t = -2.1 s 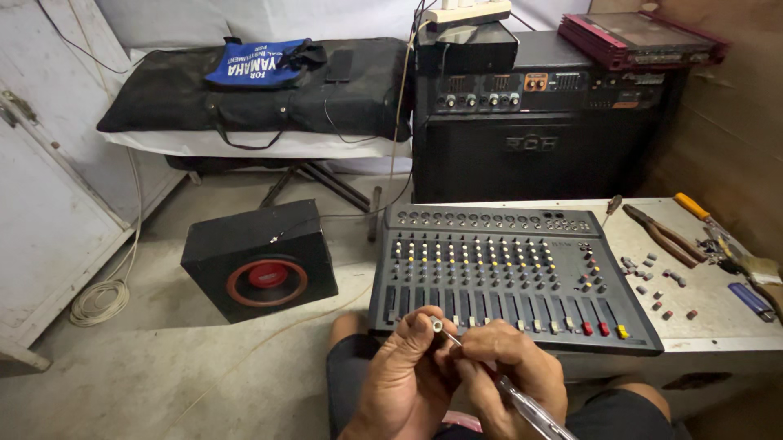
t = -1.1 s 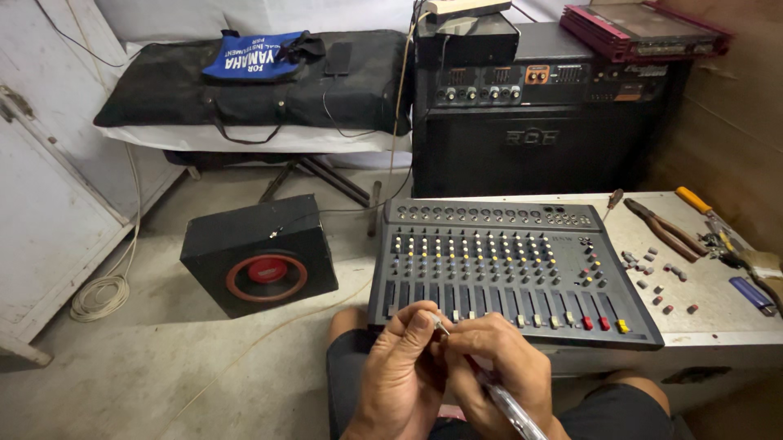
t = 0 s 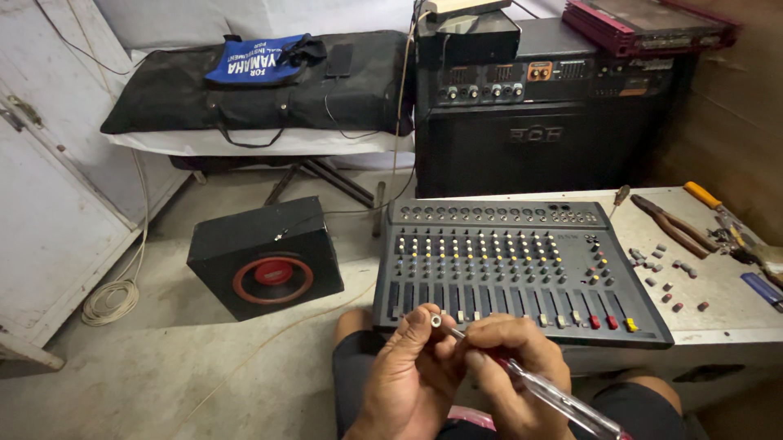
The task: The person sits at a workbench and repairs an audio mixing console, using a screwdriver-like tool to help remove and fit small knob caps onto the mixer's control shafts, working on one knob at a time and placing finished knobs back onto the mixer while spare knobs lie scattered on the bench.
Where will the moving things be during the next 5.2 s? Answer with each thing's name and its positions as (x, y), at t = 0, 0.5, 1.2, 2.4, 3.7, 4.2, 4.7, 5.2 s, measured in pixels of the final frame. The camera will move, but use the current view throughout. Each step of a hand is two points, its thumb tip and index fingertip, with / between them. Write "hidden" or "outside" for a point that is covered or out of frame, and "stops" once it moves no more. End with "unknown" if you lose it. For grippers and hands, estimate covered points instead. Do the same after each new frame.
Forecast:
clear-handled red tester screwdriver: (538, 386) (526, 388) (514, 389) (511, 385) (515, 369) (517, 362) (535, 355) (524, 360)
grey knob with white cap: (436, 320) (437, 325) (441, 329) (441, 331) (448, 320) (454, 322) (458, 331) (450, 331)
left hand: (416, 316)/(431, 316) (417, 319)/(430, 317) (421, 321)/(430, 317) (422, 320)/(431, 316) (442, 334)/(439, 316) (442, 333)/(448, 316) (450, 344)/(451, 334) (435, 336)/(441, 325)
right hand: (472, 354)/(477, 340) (461, 348)/(465, 342) (450, 347)/(457, 336) (452, 342)/(457, 332) (459, 336)/(476, 316) (460, 336)/(476, 317) (470, 331)/(479, 323) (464, 333)/(475, 317)

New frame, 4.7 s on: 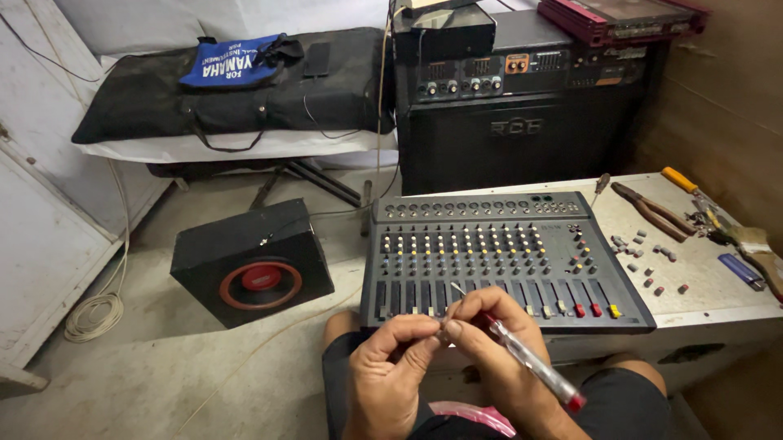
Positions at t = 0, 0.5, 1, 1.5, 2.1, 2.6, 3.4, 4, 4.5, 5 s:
clear-handled red tester screwdriver: (519, 348) (507, 353) (508, 355) (487, 376) (487, 378) (483, 381) (476, 383) (475, 382) (475, 378) (482, 381)
grey knob with white cap: (442, 328) (434, 328) (427, 329) (429, 329) (432, 329) (427, 330) (425, 328) (431, 329) stops
left hand: (434, 341)/(435, 332) (420, 334)/(426, 323) (413, 331)/(421, 321) (414, 330)/(425, 319) (409, 324)/(431, 322) (414, 327)/(424, 322) (413, 327)/(421, 310) (417, 327)/(425, 312) (412, 325)/(415, 310) (408, 319)/(418, 311)
right hand: (453, 327)/(462, 319) (447, 330)/(458, 314) (447, 335)/(457, 318) (434, 348)/(450, 328) (431, 344)/(447, 330) (432, 340)/(440, 332) (427, 343)/(439, 329) (430, 345)/(441, 330) (431, 342)/(444, 331) (429, 341)/(448, 340)

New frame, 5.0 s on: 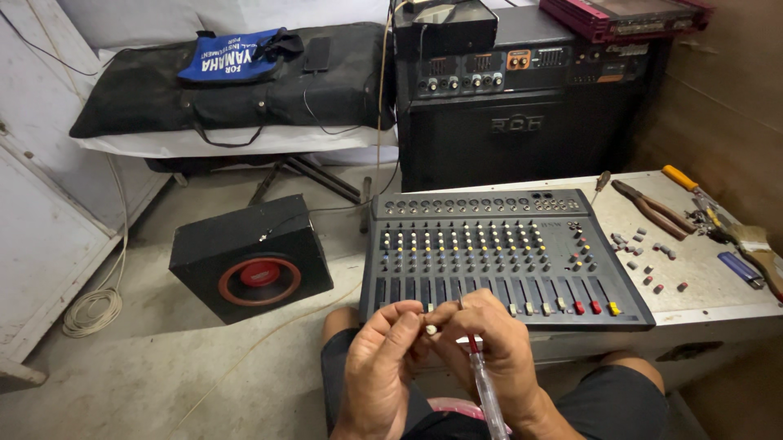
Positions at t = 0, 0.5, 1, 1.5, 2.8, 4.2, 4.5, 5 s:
left hand: (407, 317)/(418, 308) (412, 324)/(418, 309) (417, 327)/(424, 312) (419, 328)/(424, 311) (410, 322)/(418, 315) stops

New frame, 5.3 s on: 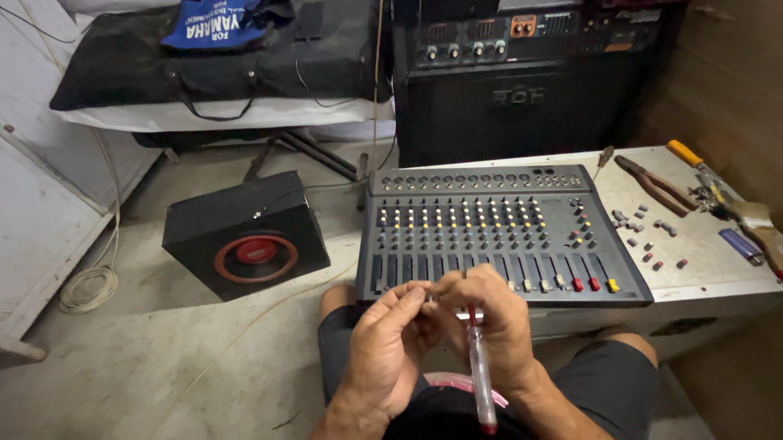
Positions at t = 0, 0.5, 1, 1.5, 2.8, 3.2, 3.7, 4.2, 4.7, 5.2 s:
clear-handled red tester screwdriver: (478, 354) (525, 323) (533, 324) (512, 329) (508, 330) (584, 343) (529, 280) (526, 281) (509, 284) (508, 287)
grey knob with white cap: (431, 297) (484, 266) (488, 281) (474, 292) (476, 291) (450, 259) (450, 257) (441, 216) stops
left hand: (413, 292)/(425, 290) (467, 263)/(471, 261) (476, 279)/(479, 281) (465, 288)/(468, 291) (465, 289)/(468, 289) (439, 255)/(442, 252) (437, 258)/(440, 255) (437, 217)/(434, 214) (442, 213)/(442, 209) (435, 214)/(441, 211)
right hand: (430, 307)/(448, 299) (486, 276)/(500, 266) (493, 286)/(504, 279) (472, 295)/(487, 286) (482, 293)/(492, 285) (554, 296)/(540, 286) (509, 262)/(509, 257) (510, 262)/(516, 259) (493, 265)/(497, 261) (493, 267)/(497, 263)

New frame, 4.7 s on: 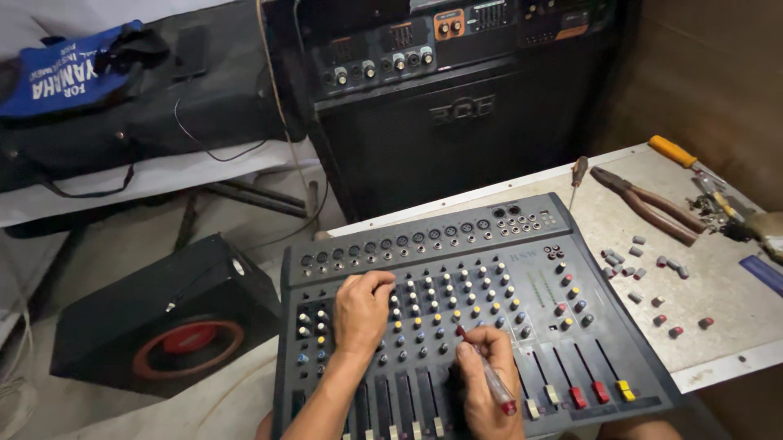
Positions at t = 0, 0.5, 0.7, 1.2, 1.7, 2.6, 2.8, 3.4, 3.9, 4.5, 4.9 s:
clear-handled red tester screwdriver: (488, 373) (487, 378) (489, 378) (480, 379) (477, 376) (695, 384) (655, 386) (651, 388) (659, 391) (612, 386) outside
grey knob with white cap: (393, 285) (392, 289) (393, 290) hidden hidden hidden hidden hidden hidden hidden (403, 269)
grey knob with white cap: hidden hidden hidden hidden hidden hidden hidden hidden (621, 290) (524, 333) (440, 416)
left hand: (389, 284)/(389, 278) (380, 289)/(388, 283) (376, 293)/(391, 285) (391, 285)/(387, 284) (389, 284)/(384, 284) (633, 376)/(618, 337) (629, 346)/(627, 328) (618, 296)/(617, 298) (616, 297)/(618, 288) (511, 334)/(517, 323) (420, 425)/(439, 417)
right hand: (464, 348)/(468, 338) (464, 352)/(469, 341) (465, 352)/(470, 342) (460, 353)/(465, 346) (454, 348)/(460, 342) (674, 348)/(674, 338) (640, 358)/(643, 349) (639, 365)/(642, 355) (645, 363)/(650, 353) (576, 361)/(589, 344) (453, 427)/(457, 409)

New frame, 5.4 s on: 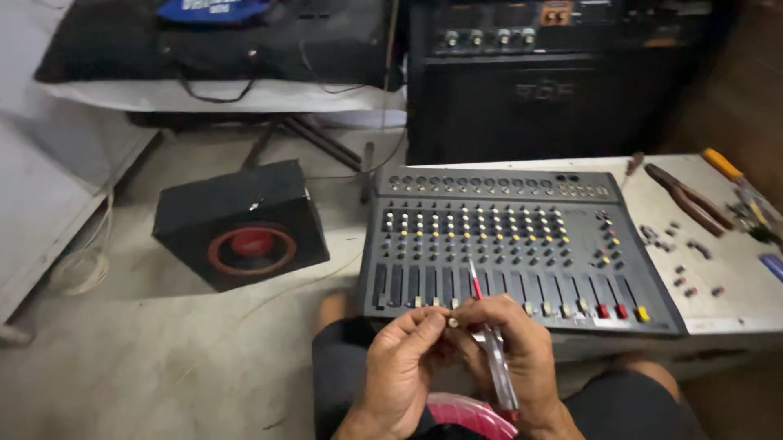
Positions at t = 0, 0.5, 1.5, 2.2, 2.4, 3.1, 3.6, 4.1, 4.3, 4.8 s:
clear-handled red tester screwdriver: (494, 348) (493, 357) (534, 390) (536, 388) (533, 388) (534, 401) (531, 403) (526, 401) stops
grey knob with white cap: (453, 321) (449, 333) (429, 327) stops
left hand: (434, 316)/(447, 315) (430, 329)/(445, 326) (405, 317)/(426, 316) (407, 317)/(429, 317) (408, 317)/(430, 316) (406, 316)/(427, 316) (415, 319)/(431, 317) (416, 320)/(428, 318) stops
right hand: (450, 335)/(463, 315) (445, 345)/(462, 329) (475, 367)/(480, 354) (477, 358)/(485, 356) (478, 358)/(484, 355) (476, 363)/(477, 346) (464, 360)/(474, 354) (458, 359)/(468, 352) stops

